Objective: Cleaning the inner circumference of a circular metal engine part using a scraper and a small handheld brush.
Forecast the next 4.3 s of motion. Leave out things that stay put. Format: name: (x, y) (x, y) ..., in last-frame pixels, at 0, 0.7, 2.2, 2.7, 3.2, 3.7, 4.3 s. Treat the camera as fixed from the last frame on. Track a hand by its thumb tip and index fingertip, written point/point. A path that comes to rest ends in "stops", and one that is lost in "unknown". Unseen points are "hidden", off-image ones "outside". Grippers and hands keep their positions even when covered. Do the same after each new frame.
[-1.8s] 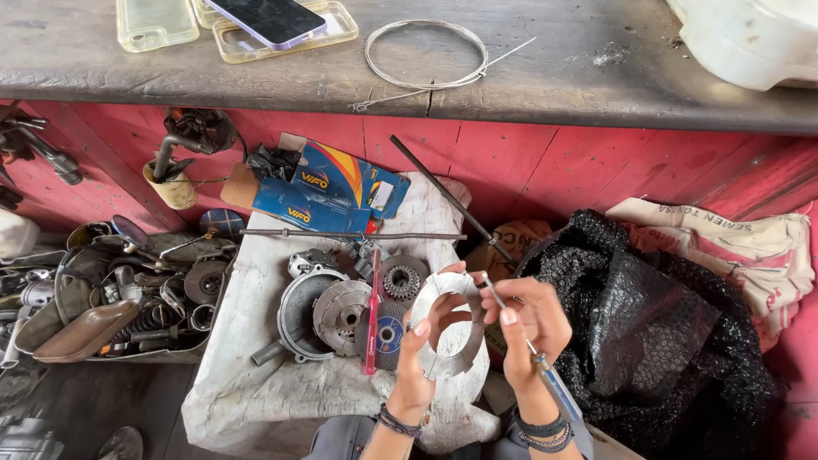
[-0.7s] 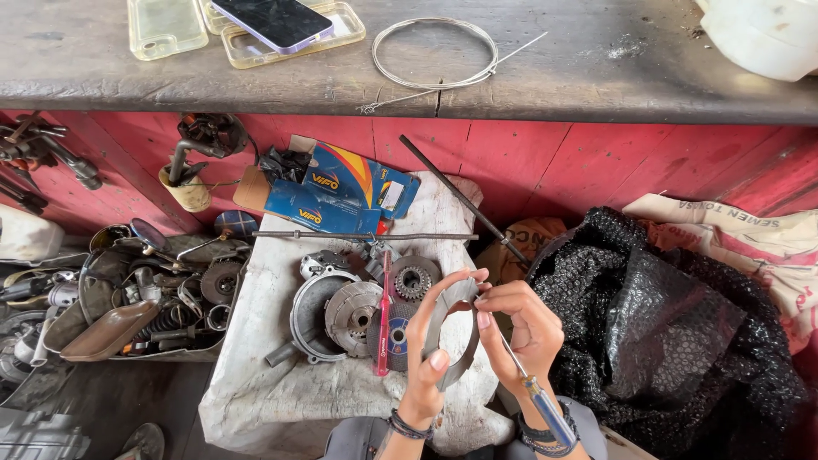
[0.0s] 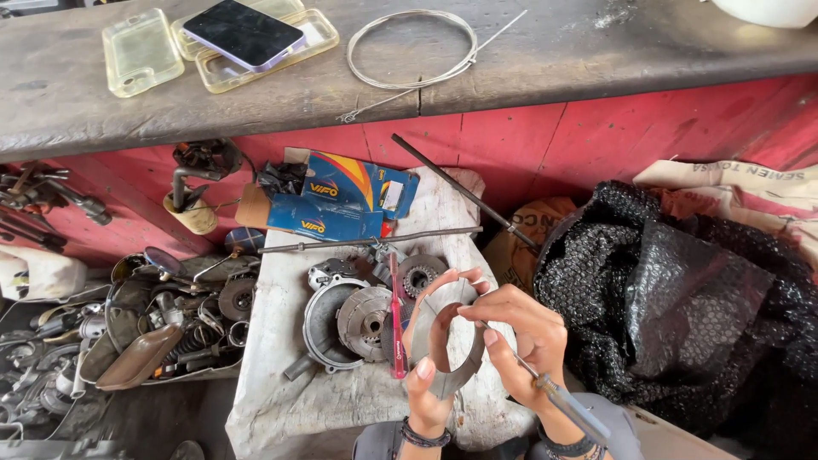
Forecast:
flat grey metal ring plate: (447, 337) (465, 339) (453, 337) (463, 342) (465, 345) stops
blue-handled screwdriver: (541, 379) (564, 375) (551, 366) (562, 355) stops
left hand: (434, 356)/(460, 278) (451, 362)/(476, 282) (436, 358)/(462, 281) (455, 362)/(480, 285) (452, 370)/(482, 287) stops
right hand: (488, 327)/(462, 315) (506, 319)/(498, 321) (493, 324)/(492, 319) (497, 314)/(496, 313) (500, 317)/(499, 317) (502, 316)/(497, 318) (505, 312)/(501, 312)

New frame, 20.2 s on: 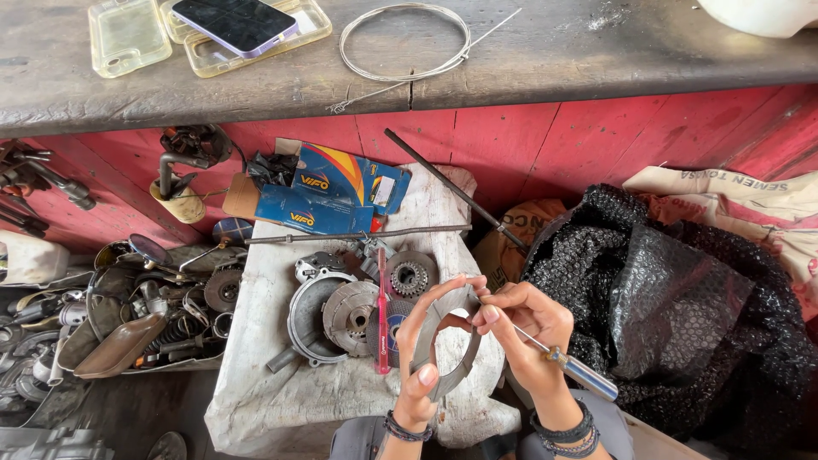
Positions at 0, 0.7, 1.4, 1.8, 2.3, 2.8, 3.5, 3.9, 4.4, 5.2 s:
flat grey metal ring plate: (446, 342) (449, 344) (447, 344) (447, 342) (447, 343) (444, 341) (444, 342) (446, 342) (444, 343) (367, 322)
blue-handled screwdriver: (550, 350) (548, 351) (550, 353) (550, 351) (549, 351) (548, 353) (548, 355) (549, 352) (549, 353) (489, 347)
left hand: (434, 367)/(467, 284) (438, 369)/(473, 285) (436, 366)/(471, 284) (435, 367)/(468, 283) (434, 365)/(467, 283) (432, 362)/(465, 282) (430, 362)/(466, 283) (431, 365)/(465, 282) (430, 363)/(466, 283) (324, 341)/(357, 257)
right hand: (487, 306)/(482, 307) (494, 301)/(492, 300) (490, 305)/(487, 309) (487, 307)/(485, 308) (488, 305)/(485, 307) (485, 309)/(481, 311) (485, 310)/(482, 313) (486, 309)/(484, 312) (488, 308)/(485, 311) (445, 343)/(452, 341)

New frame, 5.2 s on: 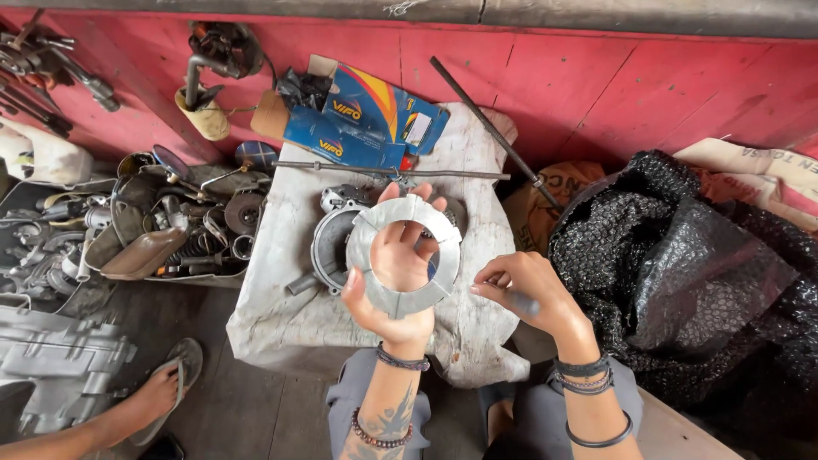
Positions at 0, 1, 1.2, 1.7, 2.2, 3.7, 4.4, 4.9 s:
flat grey metal ring plate: (403, 256) (402, 260) (403, 261) (419, 262) (422, 260) (415, 261) (420, 256) (426, 260)
pink toothbrush: hidden hidden hidden hidden (442, 230) (489, 248) (495, 286) (501, 300)
left hand: (361, 269)/(396, 190) (356, 270)/(399, 193) (358, 271)/(400, 196) (370, 273)/(414, 203) (378, 266)/(423, 196) (368, 268)/(408, 193) (377, 263)/(409, 189) (390, 270)/(425, 194)
right hand: (470, 290)/(477, 289) (423, 297)/(440, 306) (403, 290)/(419, 297) (389, 288)/(405, 291) (428, 263)/(442, 261) (498, 246)/(465, 258) (473, 291)/(486, 296) (480, 299)/(487, 308)

